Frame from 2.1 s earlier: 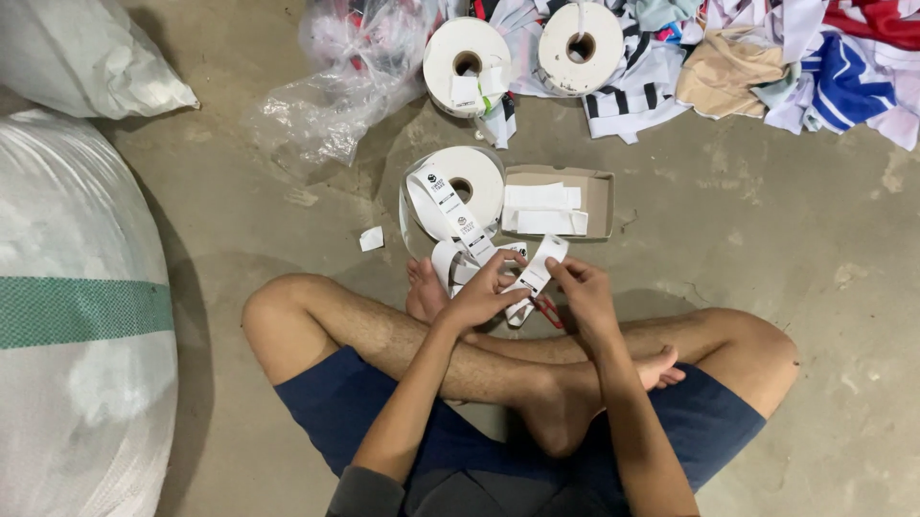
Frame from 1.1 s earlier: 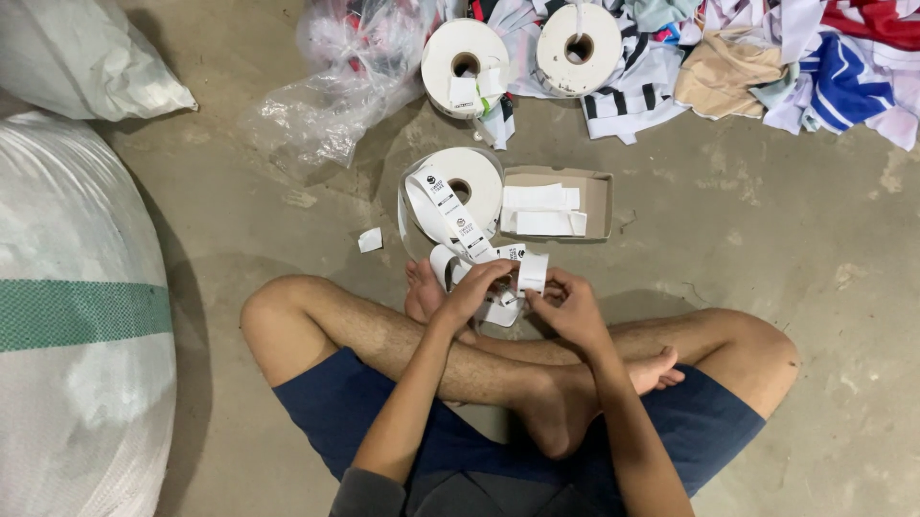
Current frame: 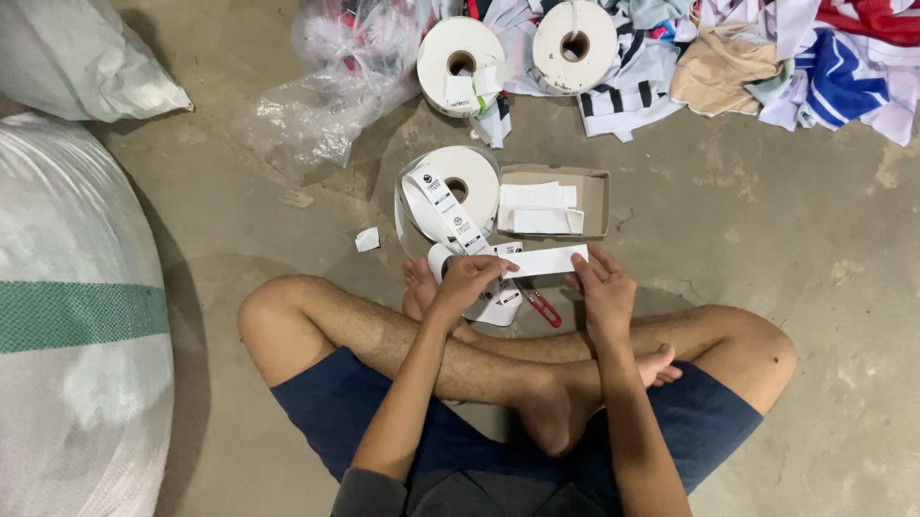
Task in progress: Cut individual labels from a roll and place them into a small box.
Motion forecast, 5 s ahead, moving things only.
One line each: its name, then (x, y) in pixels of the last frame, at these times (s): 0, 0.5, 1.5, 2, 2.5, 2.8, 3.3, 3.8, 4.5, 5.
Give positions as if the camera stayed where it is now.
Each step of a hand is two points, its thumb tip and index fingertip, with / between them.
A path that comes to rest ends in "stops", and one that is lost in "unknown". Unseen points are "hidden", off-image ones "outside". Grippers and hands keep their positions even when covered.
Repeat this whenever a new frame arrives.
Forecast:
cut white label: (545, 261) (541, 207) (540, 198) stops
left hand: (506, 263)/(515, 261) (505, 257)/(501, 225) (502, 298)/(514, 271) (507, 263)/(506, 242) (505, 257)/(518, 243) (522, 273)/(510, 232) (512, 251)/(515, 244) (494, 235)/(512, 253) (526, 276)/(525, 246) (516, 266)/(507, 233)
right hand: (575, 256)/(585, 248) (577, 208)/(580, 203) (543, 256)/(546, 253) (500, 305)/(505, 284) (505, 312)/(503, 301) (524, 271)/(534, 243) (511, 291)/(522, 271) (512, 292)/(524, 271) (529, 271)/(527, 264) (551, 254)/(550, 246)

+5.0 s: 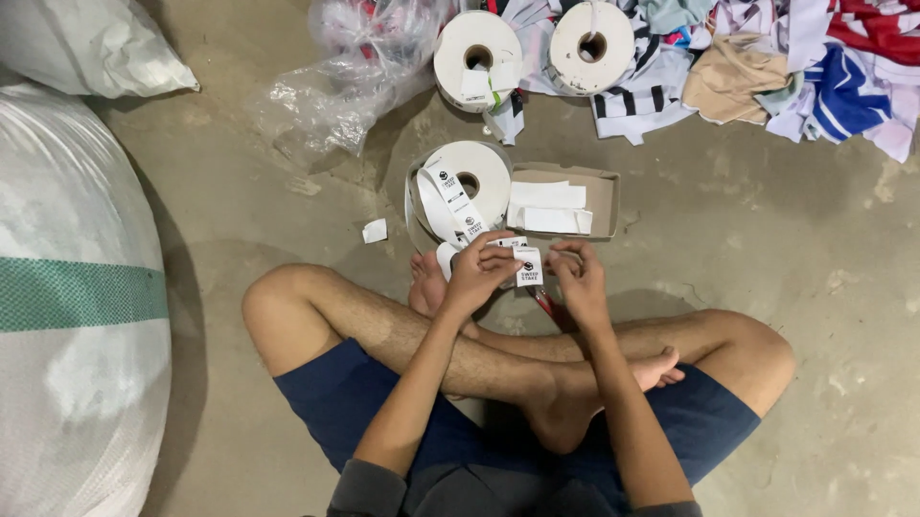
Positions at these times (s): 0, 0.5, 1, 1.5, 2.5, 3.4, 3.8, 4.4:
left hand: (520, 265)/(512, 232) (513, 258)/(500, 227) (499, 252)/(505, 230) (518, 261)/(519, 235) (520, 263)/(523, 246) stops
right hand: (554, 255)/(553, 246) (521, 272)/(521, 268) (510, 300)/(509, 293) (521, 270)/(521, 264) (522, 267)/(526, 258) stops

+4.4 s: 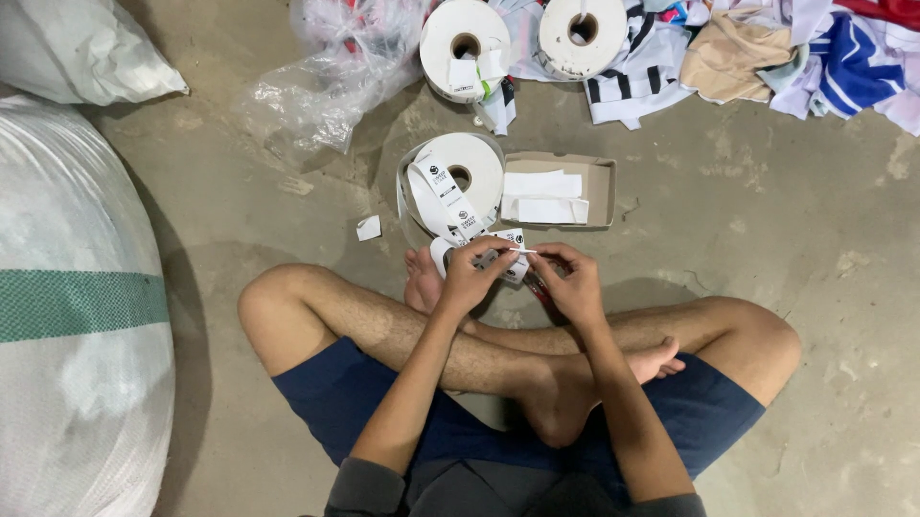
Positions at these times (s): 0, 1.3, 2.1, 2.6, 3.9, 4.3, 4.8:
left hand: (516, 253)/(518, 244) (515, 255)/(517, 245) (514, 254)/(516, 248) (516, 256)/(520, 252) (523, 265)/(531, 262) (528, 274)/(535, 261) (522, 253)/(524, 242)
right hand: (526, 257)/(527, 248) (526, 257)/(525, 252) (528, 257)/(525, 254) (522, 261)/(528, 253) (549, 245)/(549, 243) (554, 244)/(552, 242) (531, 257)/(532, 255)

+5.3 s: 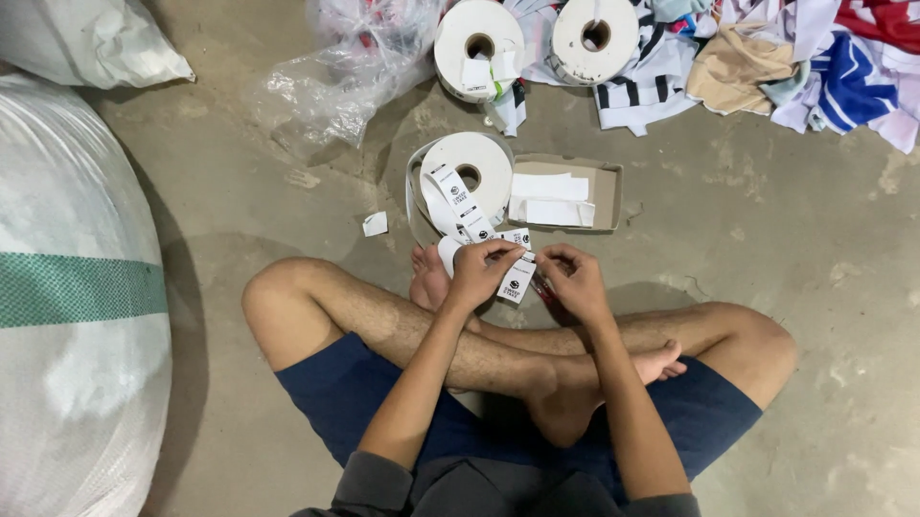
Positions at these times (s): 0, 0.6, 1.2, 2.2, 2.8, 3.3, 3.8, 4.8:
red thread snips: (543, 290) (543, 290) (543, 290) (543, 290) (543, 290) (543, 290) (543, 290) (550, 264)
left hand: (524, 251)/(524, 246) (531, 260)/(536, 262) (522, 257)/(518, 277) (525, 253)/(531, 248) (526, 260)/(532, 252) (523, 261)/(528, 255) (531, 263)/(528, 255) (495, 229)/(498, 227)

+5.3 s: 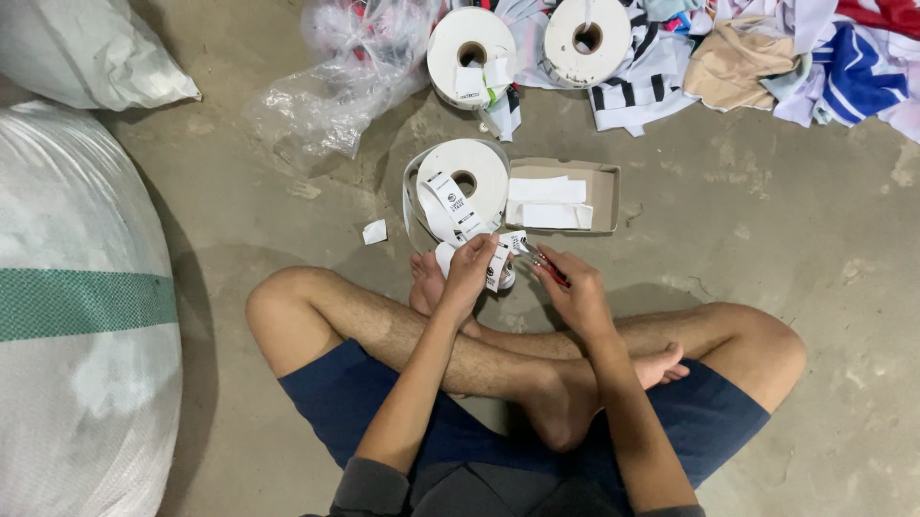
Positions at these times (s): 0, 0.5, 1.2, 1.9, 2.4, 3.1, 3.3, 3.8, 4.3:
left hand: (499, 235)/(507, 244) (510, 246)/(510, 245) (516, 251)/(514, 253) (529, 261)/(527, 265) (527, 262)/(524, 270) (526, 268)/(525, 270) (527, 271)/(526, 268) (511, 251)/(507, 251) (514, 251)/(517, 239)
right hand: (533, 269)/(537, 246) (531, 267)/(537, 247) (536, 262)/(547, 254) (538, 261)/(550, 253) (538, 262)/(550, 253) (538, 265)/(549, 255) (539, 266)/(547, 255) (539, 279)/(553, 261) (570, 247)/(571, 248)

